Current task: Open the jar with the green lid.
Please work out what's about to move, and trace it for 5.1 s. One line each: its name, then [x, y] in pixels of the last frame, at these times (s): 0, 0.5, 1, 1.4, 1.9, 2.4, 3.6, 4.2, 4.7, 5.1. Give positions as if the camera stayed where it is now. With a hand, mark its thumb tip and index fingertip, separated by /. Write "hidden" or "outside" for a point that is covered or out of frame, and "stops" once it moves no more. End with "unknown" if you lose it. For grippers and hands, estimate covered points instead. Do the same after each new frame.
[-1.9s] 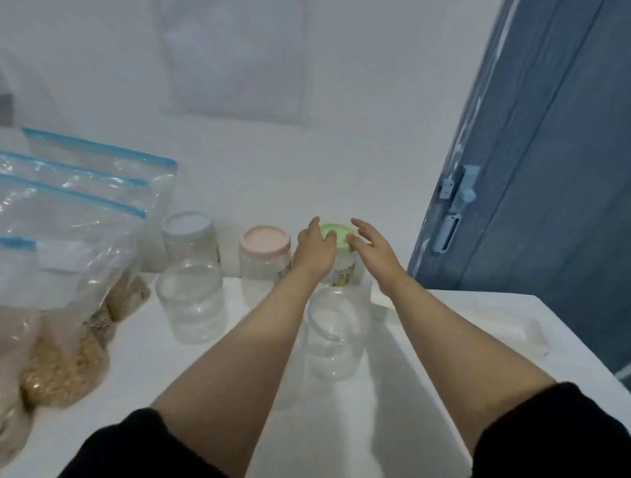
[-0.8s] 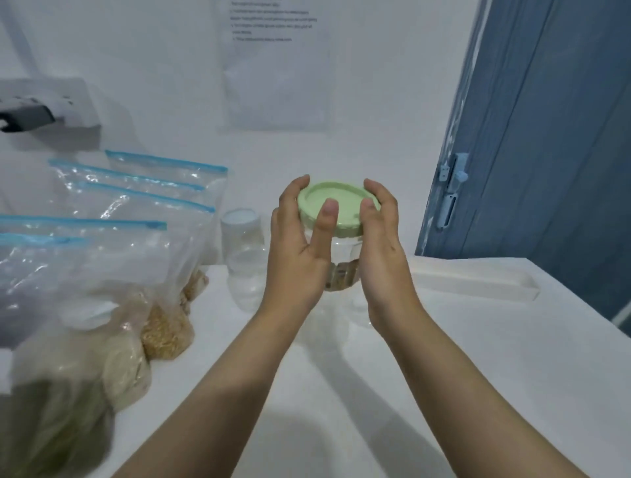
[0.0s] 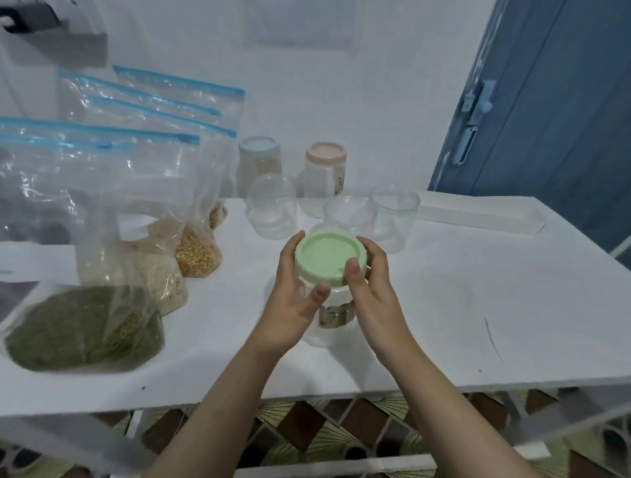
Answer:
clear plastic jar with label: [330, 303] [334, 306] [332, 307] [331, 304] [331, 303] [331, 304] [333, 303] [345, 297] [432, 282] [451, 277]
green jar lid: [330, 255] [336, 261] [334, 262] [332, 258] [332, 257] [334, 257] [335, 254] [360, 236] [484, 251] [468, 285]
left hand: [339, 279]/[309, 232] [348, 298]/[318, 233] [343, 304]/[325, 251] [332, 295]/[315, 235] [327, 295]/[311, 232] [329, 297]/[312, 233] [330, 297]/[310, 235] [349, 291]/[327, 232] [468, 274]/[435, 223] [505, 266]/[457, 224]
right hand: [349, 255]/[352, 237] [338, 289]/[349, 243] [348, 290]/[343, 241] [350, 280]/[353, 236] [360, 264]/[361, 225] [351, 272]/[354, 235] [337, 283]/[357, 226] [370, 258]/[382, 202] [513, 261]/[520, 235] [488, 298]/[508, 260]

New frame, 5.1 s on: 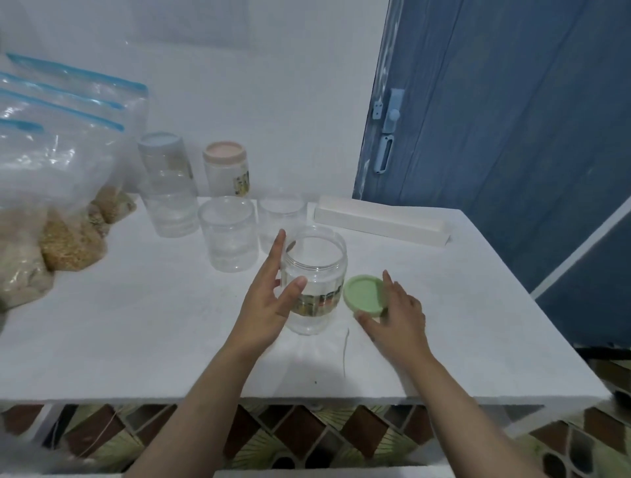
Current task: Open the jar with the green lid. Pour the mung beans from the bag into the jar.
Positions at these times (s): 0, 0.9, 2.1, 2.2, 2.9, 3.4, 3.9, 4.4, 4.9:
clear plastic jar with label: [314, 284] [331, 279] stops
green jar lid: [367, 295] [395, 300] stops
zip bag of mung beans: [10, 197] [10, 197] outside outside [129, 243] [126, 245] [140, 239] [134, 240] [134, 244]
left hand: [309, 273]/[284, 227] outside outside outside [81, 181]/[41, 146] [179, 121]/[190, 98] [169, 111]/[182, 109] [36, 93]/[48, 91] [53, 133]/[36, 104]
right hand: [357, 308]/[386, 270] [47, 199]/[40, 162] outside outside [217, 167]/[220, 140] [210, 129]/[203, 104] [217, 121]/[211, 114] [258, 142]/[249, 132] [241, 157]/[234, 140]

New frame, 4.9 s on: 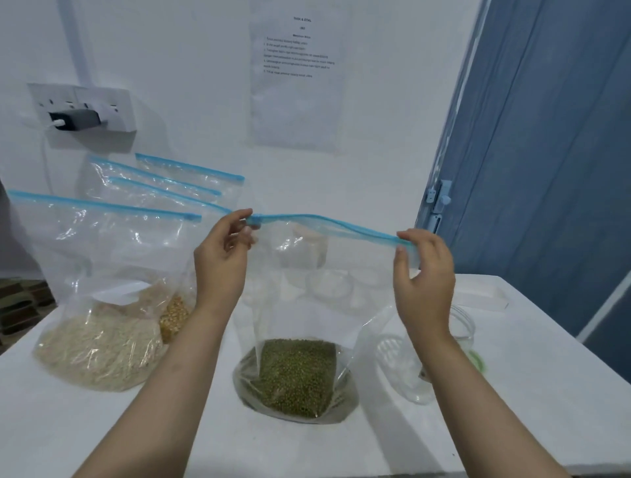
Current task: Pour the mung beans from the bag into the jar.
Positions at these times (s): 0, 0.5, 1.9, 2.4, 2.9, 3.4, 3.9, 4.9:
zip bag of mung beans: [311, 320] [318, 323] [266, 290] [260, 306] [267, 315] [261, 317] [280, 324] [297, 320]
left hand: [246, 228]/[252, 209] [291, 223]/[292, 198] [226, 245]/[228, 220] [201, 298]/[205, 272] [208, 279]/[209, 259] [187, 300]/[177, 271] [203, 301]/[206, 291] [221, 303]/[219, 285]
right hand: [404, 248]/[398, 235] [325, 231]/[314, 212] [322, 203]/[319, 183] [335, 230]/[334, 209] [366, 254]/[369, 232] [362, 261]/[366, 239] [368, 267]/[370, 245] [376, 253]/[366, 230]

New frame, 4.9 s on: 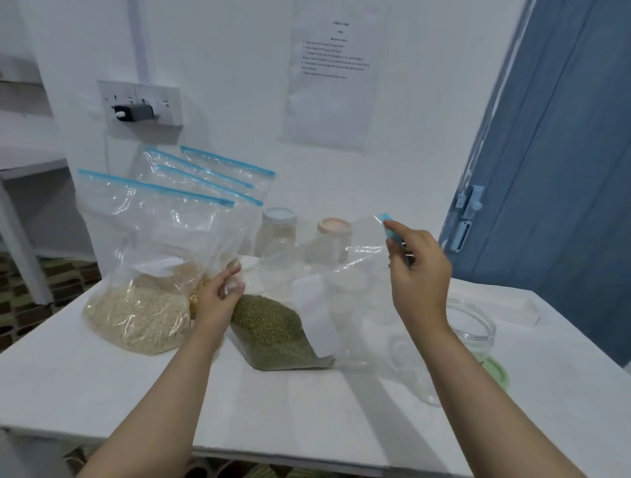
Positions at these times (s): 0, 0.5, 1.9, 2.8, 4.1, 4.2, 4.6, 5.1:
zip bag of mung beans: [314, 301] [334, 283] [390, 210] [412, 213] [421, 209] [421, 208] [416, 207] [414, 206]
left hand: [245, 284]/[245, 267] [249, 247]/[242, 233] [318, 134]/[313, 122] [339, 118]/[333, 106] [359, 100]/[354, 87] [358, 99]/[353, 86] [354, 98]/[348, 85] [353, 96]/[347, 84]
right hand: [395, 243]/[386, 220] [418, 221]/[414, 195] [509, 166]/[517, 142] [531, 188]/[547, 162] [543, 191]/[560, 167] [541, 193]/[558, 168] [535, 193]/[549, 172] [535, 190]/[546, 170]

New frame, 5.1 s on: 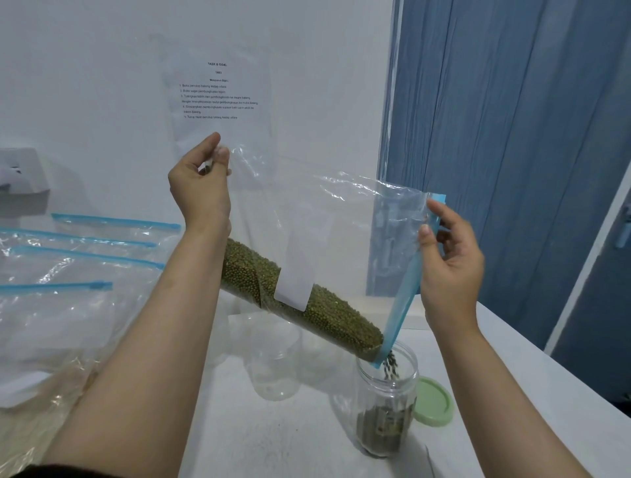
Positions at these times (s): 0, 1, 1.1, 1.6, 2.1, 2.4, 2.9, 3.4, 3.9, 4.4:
left hand: [225, 148]/[216, 135] [234, 147]/[225, 132] [234, 144]/[225, 131] [236, 144]/[226, 130] [241, 141]/[232, 126] [242, 143]/[233, 128] [242, 141]/[233, 126] [242, 138]/[232, 123] stops
right hand: [425, 226]/[430, 204] [432, 233]/[437, 209] [433, 234]/[439, 209] [435, 236]/[439, 212] [439, 242]/[444, 217] [442, 245]/[446, 219] [441, 243]/[444, 218] [444, 241]/[447, 217] stops

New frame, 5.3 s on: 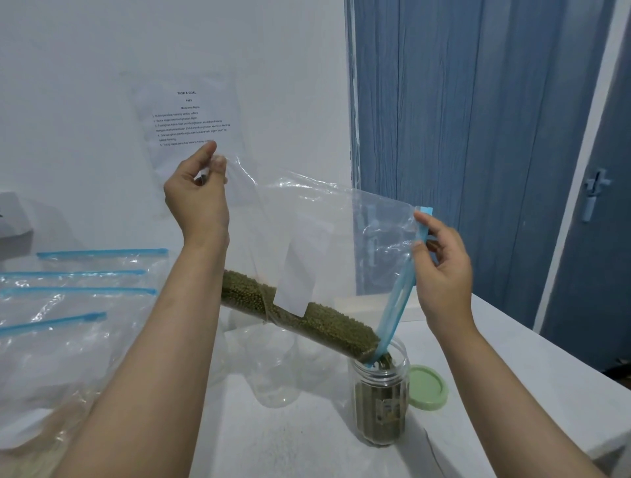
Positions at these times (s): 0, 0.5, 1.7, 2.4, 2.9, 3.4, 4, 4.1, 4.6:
left hand: [222, 158]/[213, 144] [221, 156]/[213, 141] [225, 152]/[218, 133] [225, 150]/[219, 134] [228, 149]/[221, 131] [226, 154]/[219, 135] stops

